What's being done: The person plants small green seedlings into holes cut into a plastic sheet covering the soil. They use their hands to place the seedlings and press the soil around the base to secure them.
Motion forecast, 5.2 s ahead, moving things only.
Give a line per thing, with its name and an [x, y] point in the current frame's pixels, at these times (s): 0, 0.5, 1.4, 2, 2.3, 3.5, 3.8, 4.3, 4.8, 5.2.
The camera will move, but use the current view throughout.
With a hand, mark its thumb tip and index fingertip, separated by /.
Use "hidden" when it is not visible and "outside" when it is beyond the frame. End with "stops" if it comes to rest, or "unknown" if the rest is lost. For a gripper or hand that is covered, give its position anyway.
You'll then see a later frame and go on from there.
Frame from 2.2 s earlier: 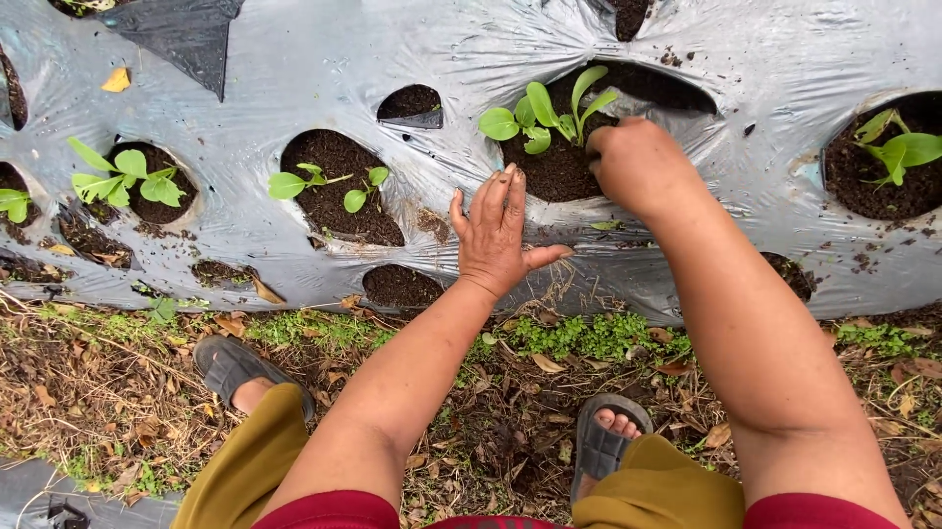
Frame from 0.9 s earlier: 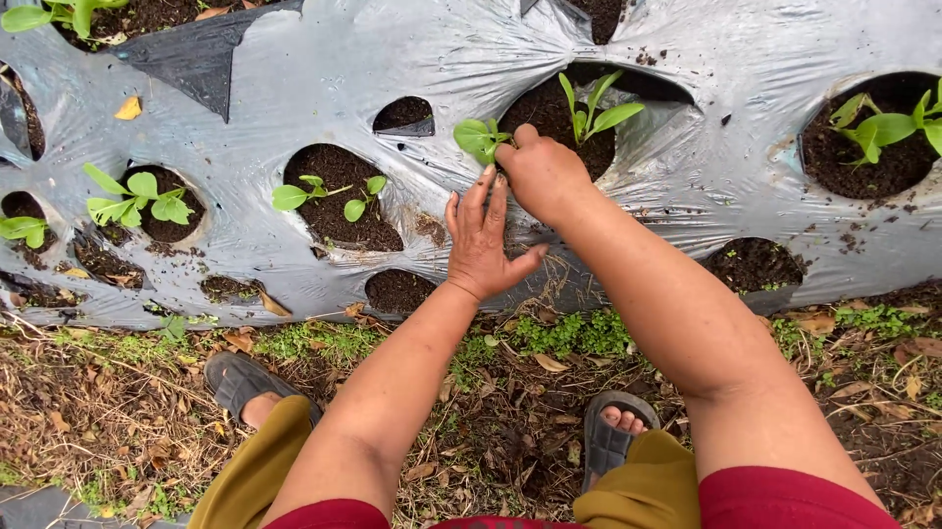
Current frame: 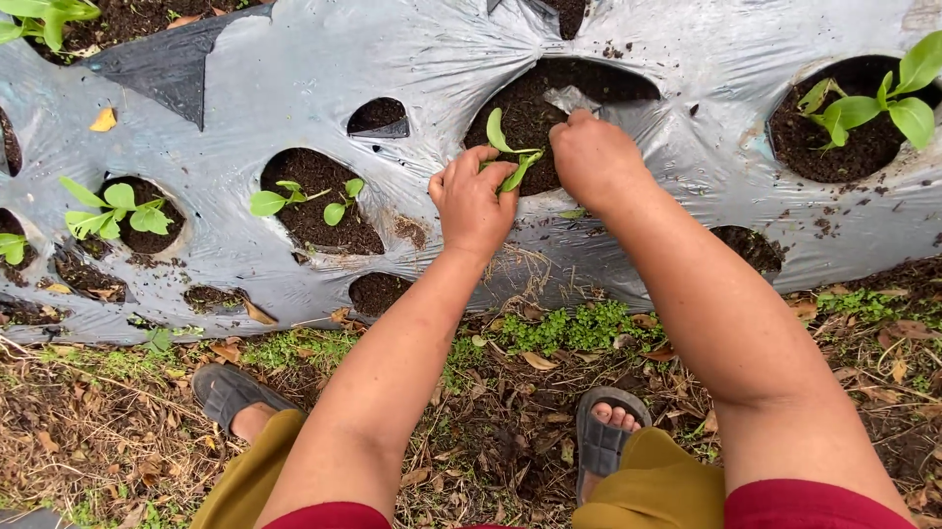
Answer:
green seedling cluster with long and round leaves: [509, 153] [507, 158] [505, 165] [497, 163] [504, 158] [528, 113] [526, 117] [523, 117] [507, 114] [507, 114]
left hand: [510, 182]/[513, 173] [513, 193]/[517, 177] [508, 200]/[516, 181] [512, 199]/[515, 182] [501, 187]/[507, 168] [520, 115]/[520, 110] [515, 119]/[515, 114] [512, 118]/[510, 115] [449, 157]/[448, 136] [452, 243]/[447, 219]
right hand: [567, 148]/[565, 146] [518, 94]/[534, 72] [528, 42]/[528, 6] [486, 126]/[503, 99] [550, 114]/[536, 108] [567, 126]/[593, 116] [548, 135]/[557, 112] [523, 173]/[564, 132] [538, 156]/[560, 142] [540, 155]/[560, 139]

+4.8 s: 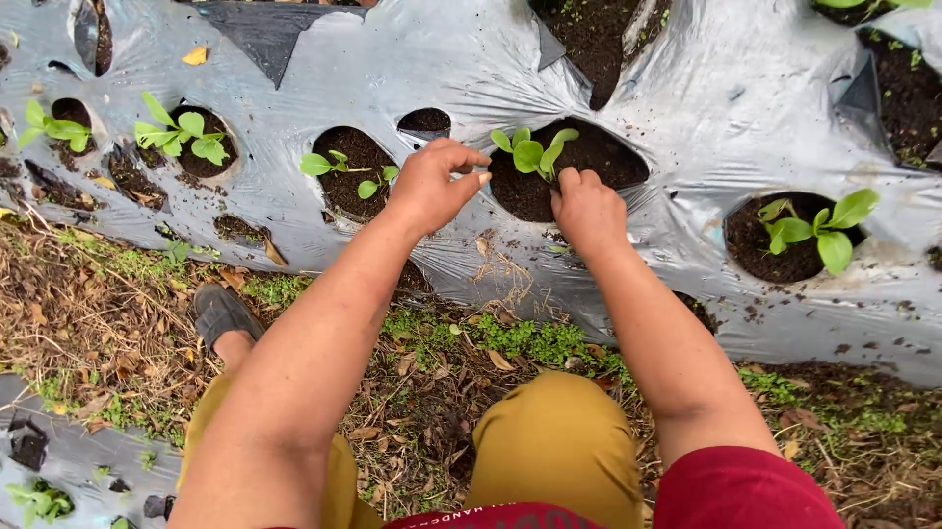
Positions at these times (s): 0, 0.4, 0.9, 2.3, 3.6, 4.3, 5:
small green seedling with a long pale stem: [327, 163] [327, 163] [327, 163] [348, 154] [361, 164] [350, 149] [360, 160]
left hand: [480, 178]/[483, 163] [463, 243]/[464, 223] [371, 204]/[372, 171] [332, 160]/[345, 142] [340, 149]/[355, 131] [335, 151]/[352, 134] [348, 165]/[365, 147]
right hand: [550, 194]/[570, 188] [552, 193]/[571, 185] [543, 168]/[559, 160] [353, 200]/[364, 192] [351, 195]/[357, 185] [336, 219]/[335, 207] [377, 226]/[388, 198]

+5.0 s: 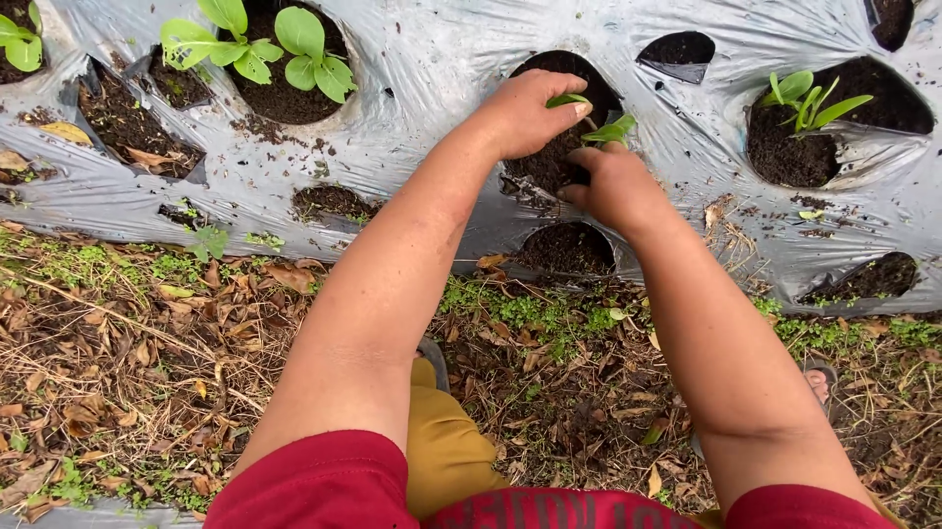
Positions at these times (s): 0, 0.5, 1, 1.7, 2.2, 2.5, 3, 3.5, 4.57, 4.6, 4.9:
small green seedling with a long pale stem: [568, 103] [540, 140] [527, 152] [536, 106] [548, 113] [556, 116] [567, 122] hidden [544, 83] stops
tiny two-leaf green seedling: [609, 131] [579, 152] [580, 154] [581, 157] [581, 157] [600, 130] [582, 147] [563, 166] [606, 112] stops
left hand: [584, 110]/[585, 85] [583, 219]/[592, 186] [569, 223]/[568, 185] [545, 155]/[553, 128] [579, 180]/[586, 133] [595, 131]/[590, 132] [569, 115]/[569, 107] [557, 160]/[550, 164] [545, 76]/[551, 64] stops
right hand: [564, 196]/[568, 158] [587, 114]/[586, 100] [509, 106]/[524, 87] [594, 154]/[593, 133] [618, 131]/[607, 115] [631, 126]/[631, 108] [589, 164]/[588, 144] [561, 89]/[548, 79] [523, 150]/[546, 120] [527, 153]/[541, 129] [509, 170]/[504, 125]

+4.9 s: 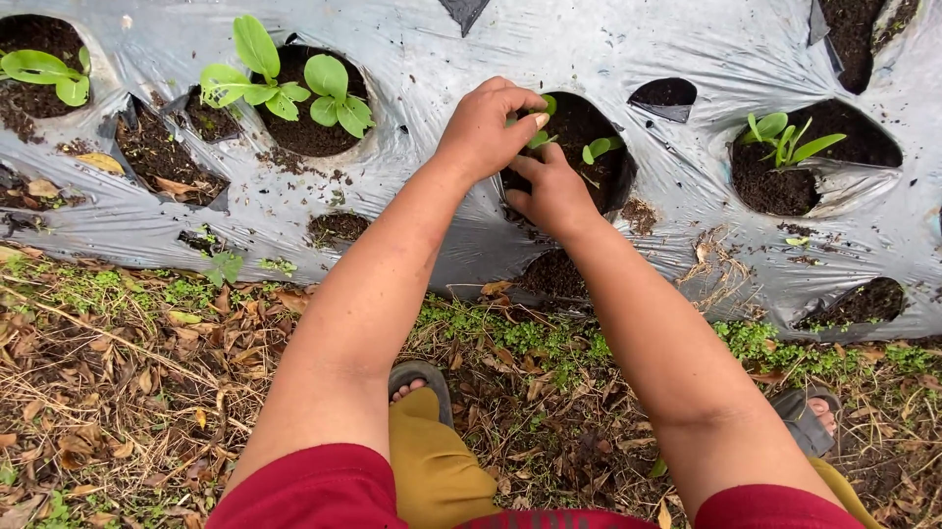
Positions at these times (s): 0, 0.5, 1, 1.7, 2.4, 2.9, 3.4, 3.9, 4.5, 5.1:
small green seedling with a long pale stem: [542, 123] [547, 127] [542, 119] [537, 125] [537, 101] [538, 99] [596, 166] [580, 136] [584, 149] [555, 134]
left hand: [540, 118]/[545, 107] [538, 120]/[544, 109] [529, 122]/[535, 111] [519, 143]/[533, 129] [520, 109]/[527, 104] [516, 109]/[524, 104] [588, 175]/[597, 160] [572, 132]/[570, 133] [569, 152]/[573, 146] [539, 193]/[534, 201]
right hand: [510, 200]/[505, 160] [541, 183]/[544, 166] [535, 176]/[541, 169] [557, 161]/[570, 151] [514, 159]/[560, 126] [531, 171]/[549, 144] [619, 194]/[622, 190] [571, 207]/[578, 198] [560, 210]/[568, 198] [577, 156]/[579, 141]

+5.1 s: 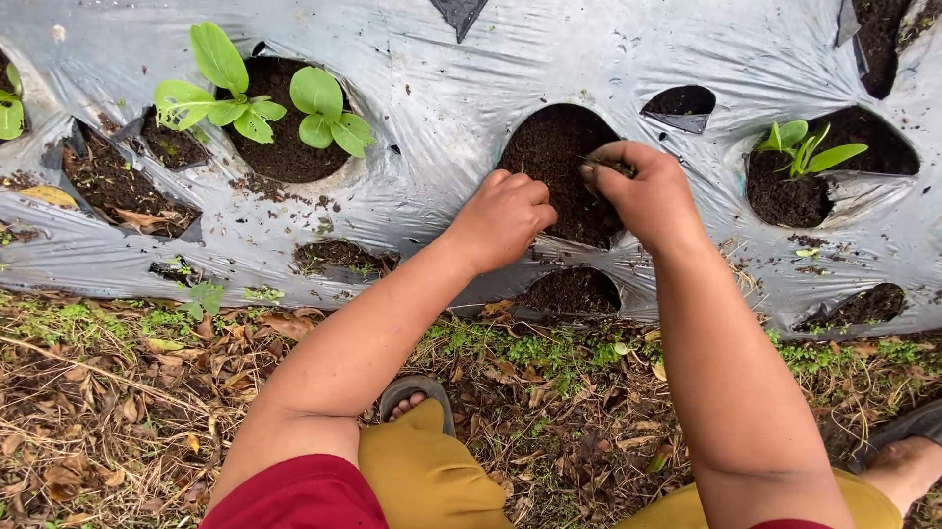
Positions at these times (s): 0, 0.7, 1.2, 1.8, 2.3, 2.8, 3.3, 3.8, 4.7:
small green seedling with a long pale stem: [563, 153] [523, 135] [532, 120] [555, 133] [568, 140] [568, 136] [592, 160] [586, 159] [591, 167]
left hand: [546, 217]/[541, 224] [532, 132]/[533, 117] [563, 138]/[561, 113] [584, 145]/[584, 117] [548, 159]/[568, 124] [565, 150]/[575, 118] [578, 161]/[592, 160] [577, 148]/[586, 149] [583, 169]/[595, 172]
right hand: [587, 176]/[589, 158] [536, 217]/[536, 197] [551, 197]/[538, 185] [578, 204]/[577, 182] [585, 213]/[574, 196] [587, 237]/[582, 212] [559, 239]/[561, 195] [540, 219]/[545, 195] [595, 207]/[612, 181]

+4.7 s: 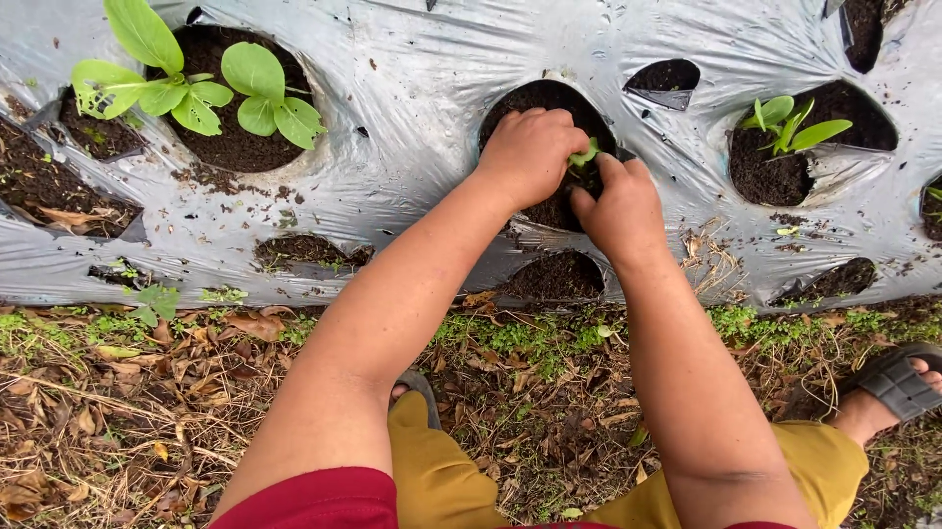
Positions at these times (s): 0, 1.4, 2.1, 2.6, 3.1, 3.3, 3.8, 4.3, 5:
small green seedling with a long pale stem: [577, 151] hidden [507, 165] [519, 176] [532, 147] [526, 128] [521, 182] [532, 188] [529, 200]
tiny two-leaf green seedling: [586, 153] [642, 168] stops
left hand: [568, 154]/[581, 157] [553, 162]/[559, 161] [555, 200]/[559, 196] [559, 214]/[563, 210] [572, 227]/[579, 170] [549, 186]/[551, 132] [535, 225]/[537, 195] [550, 232]/[540, 210] [554, 239]/[539, 219]
right hand: [579, 193]/[596, 165] [565, 227]/[563, 212] [601, 193]/[604, 190] [614, 160]/[614, 141] [551, 154]/[554, 142] [535, 122]/[529, 99] [525, 138]/[515, 117] [536, 136]/[528, 121] [497, 174]/[485, 155]

